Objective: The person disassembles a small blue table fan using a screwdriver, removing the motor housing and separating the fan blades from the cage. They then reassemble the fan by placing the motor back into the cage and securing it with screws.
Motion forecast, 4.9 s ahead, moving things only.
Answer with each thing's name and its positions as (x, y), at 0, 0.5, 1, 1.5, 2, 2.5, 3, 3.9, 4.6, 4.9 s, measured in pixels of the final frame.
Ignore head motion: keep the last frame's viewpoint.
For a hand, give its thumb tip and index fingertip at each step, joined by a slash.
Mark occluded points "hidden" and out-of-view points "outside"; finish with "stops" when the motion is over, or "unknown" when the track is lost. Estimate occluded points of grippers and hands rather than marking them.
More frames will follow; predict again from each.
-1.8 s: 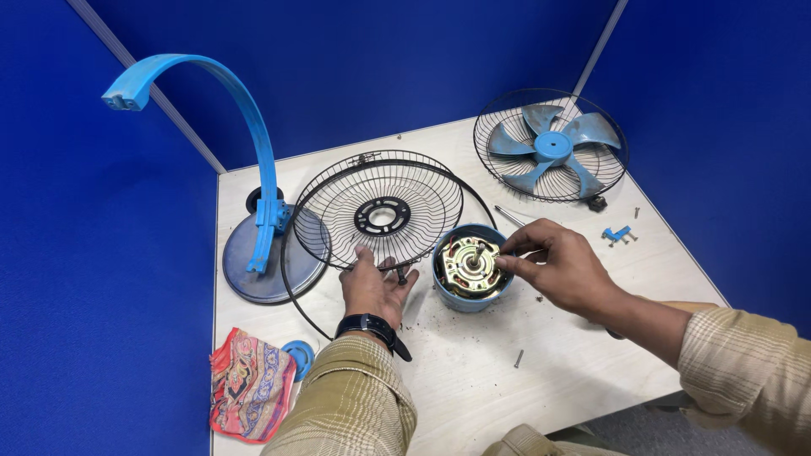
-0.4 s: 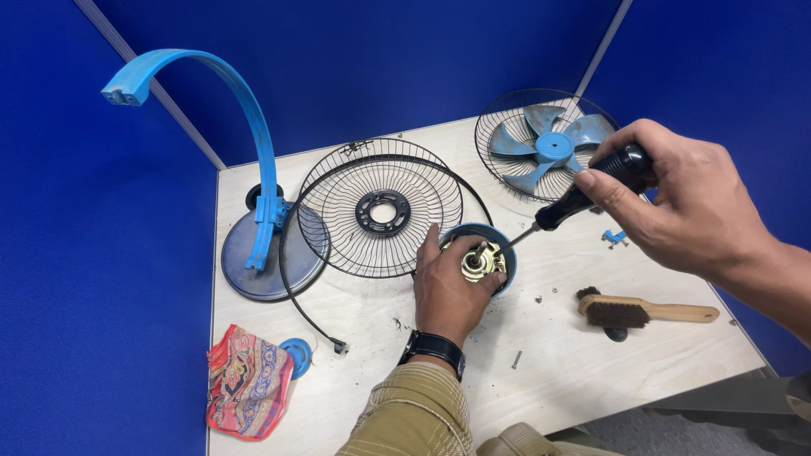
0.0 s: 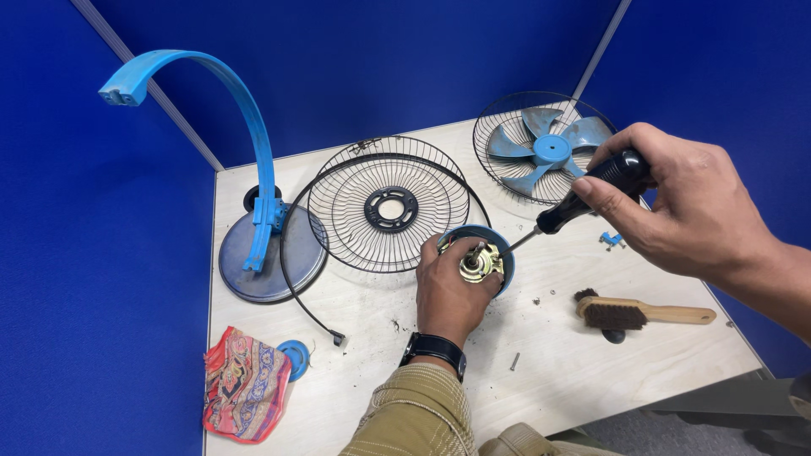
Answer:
black-handled screwdriver: (569, 208) (561, 205) (538, 204) (540, 195) (532, 209) (535, 212) (543, 215) (538, 211) (532, 205) (533, 199)
right hand: (570, 190)/(606, 173) (560, 193)/(586, 168) (543, 191)/(531, 142) (535, 174)/(540, 143) (523, 188)/(522, 184) (549, 159)/(557, 167) (544, 143)/(548, 115) (526, 166)/(527, 137) (518, 171)/(512, 161) (530, 151)/(563, 149)

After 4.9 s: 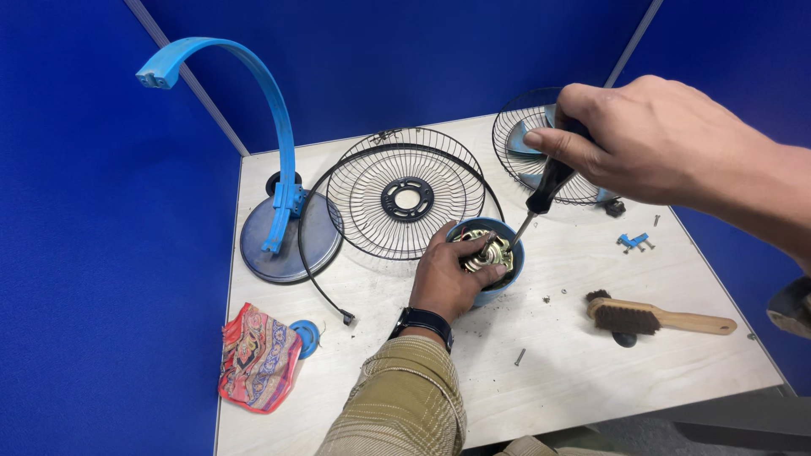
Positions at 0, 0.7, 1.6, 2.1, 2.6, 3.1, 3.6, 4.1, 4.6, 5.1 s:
black-handled screwdriver: (547, 187) (542, 200) (538, 201) (549, 201) (555, 192) (546, 195) (551, 194) (555, 203) (538, 203) (551, 202)
right hand: (547, 139)/(581, 140) (531, 161)/(545, 142) (541, 176)/(545, 156) (560, 166)/(566, 150) (557, 140)/(577, 130) (548, 169)/(570, 150) (559, 157)/(565, 147) (561, 168)/(567, 157) (539, 200)/(530, 167) (558, 165)/(539, 159)

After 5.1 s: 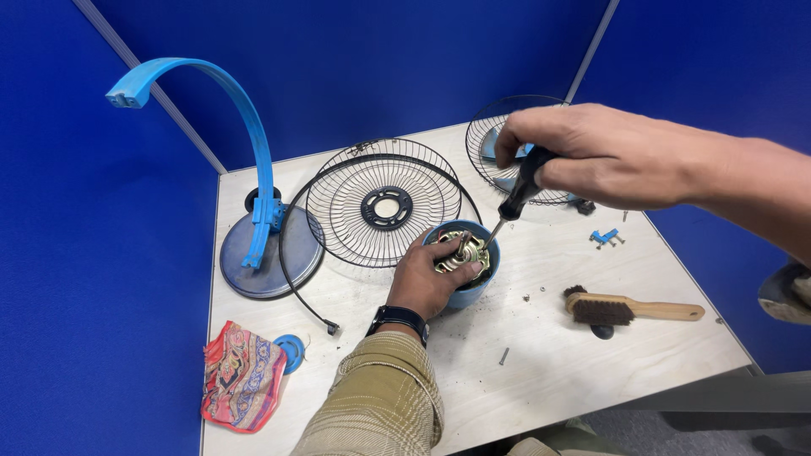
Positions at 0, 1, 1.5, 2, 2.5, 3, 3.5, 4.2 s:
right hand: (518, 165)/(502, 160) (515, 195)/(498, 168) (538, 182)/(515, 155) (515, 208)/(500, 170) (523, 163)/(508, 137) (530, 75)/(522, 119) (572, 70)/(544, 131) (508, 165)/(535, 159)

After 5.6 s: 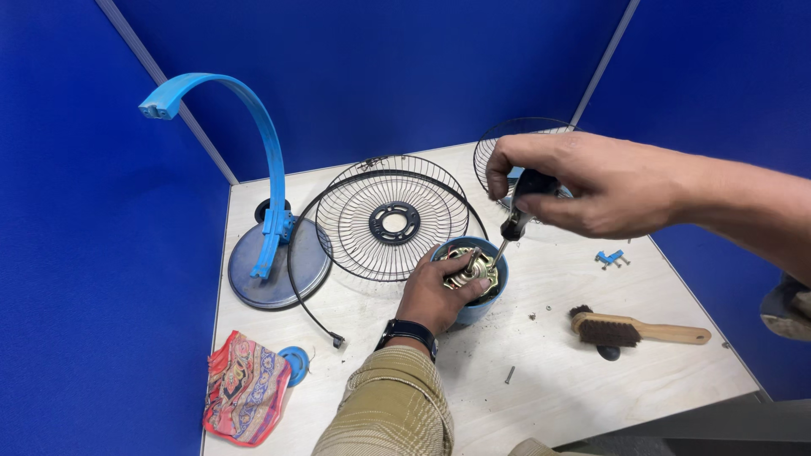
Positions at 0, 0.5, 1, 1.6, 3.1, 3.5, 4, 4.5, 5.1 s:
black-handled screwdriver: (516, 222) (524, 215) (523, 220) (526, 210) (539, 216) (535, 211) (533, 212) (551, 217) (575, 256)
right hand: (513, 207)/(491, 188) (520, 205)/(505, 179) (505, 218)/(488, 185) (530, 179)/(534, 169) (540, 179)/(526, 163) (532, 197)/(519, 181) (542, 178)/(538, 165) (555, 198)/(547, 181) (594, 273)/(590, 249)

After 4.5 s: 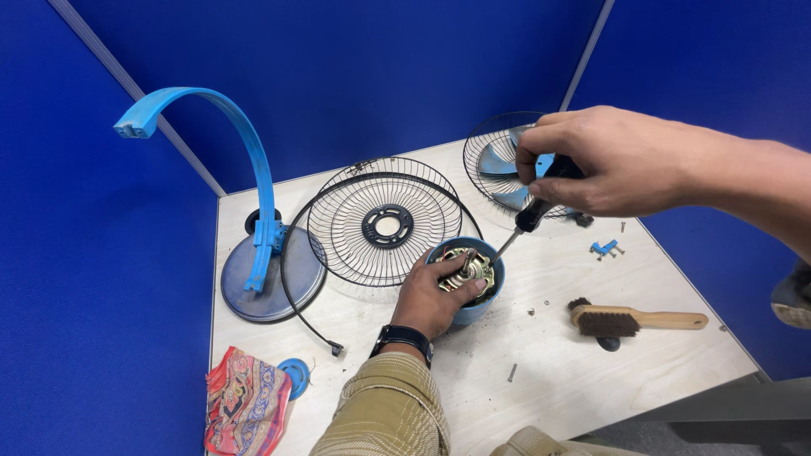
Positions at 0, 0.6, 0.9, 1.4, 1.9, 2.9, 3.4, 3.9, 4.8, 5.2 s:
black-handled screwdriver: (533, 213) (563, 249) (547, 254) (499, 226) stops
right hand: (538, 194)/(529, 176) (583, 264)/(578, 240) (557, 269)/(560, 251) (488, 267)/(491, 261) (483, 269)/(485, 260) (494, 276)/(501, 268) (490, 277)/(490, 270) (497, 273)/(495, 267) (490, 277)/(497, 270) (495, 274)/(502, 271)

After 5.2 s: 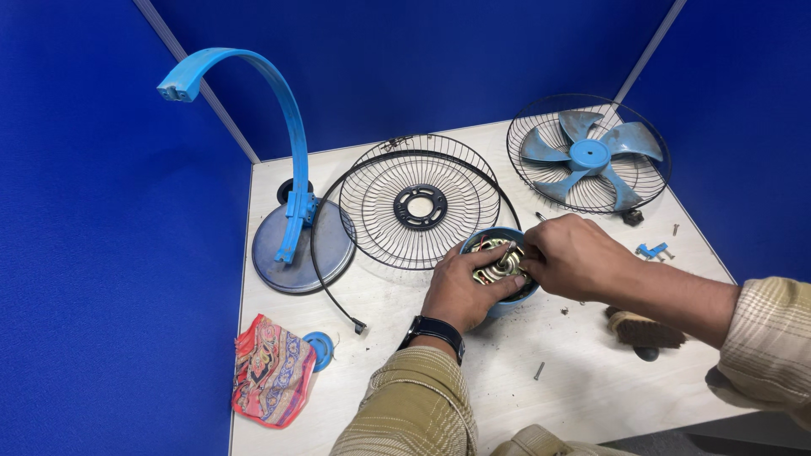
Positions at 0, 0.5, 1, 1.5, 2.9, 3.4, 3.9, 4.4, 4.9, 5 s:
right hand: (530, 265)/(537, 263) (527, 264)/(531, 257) (531, 266)/(519, 253) (532, 267)/(528, 253) (534, 271)/(523, 253) (532, 271)/(519, 260) (528, 267)/(532, 263) (530, 268)/(526, 258) (577, 268)/(578, 260) (582, 274)/(582, 267)

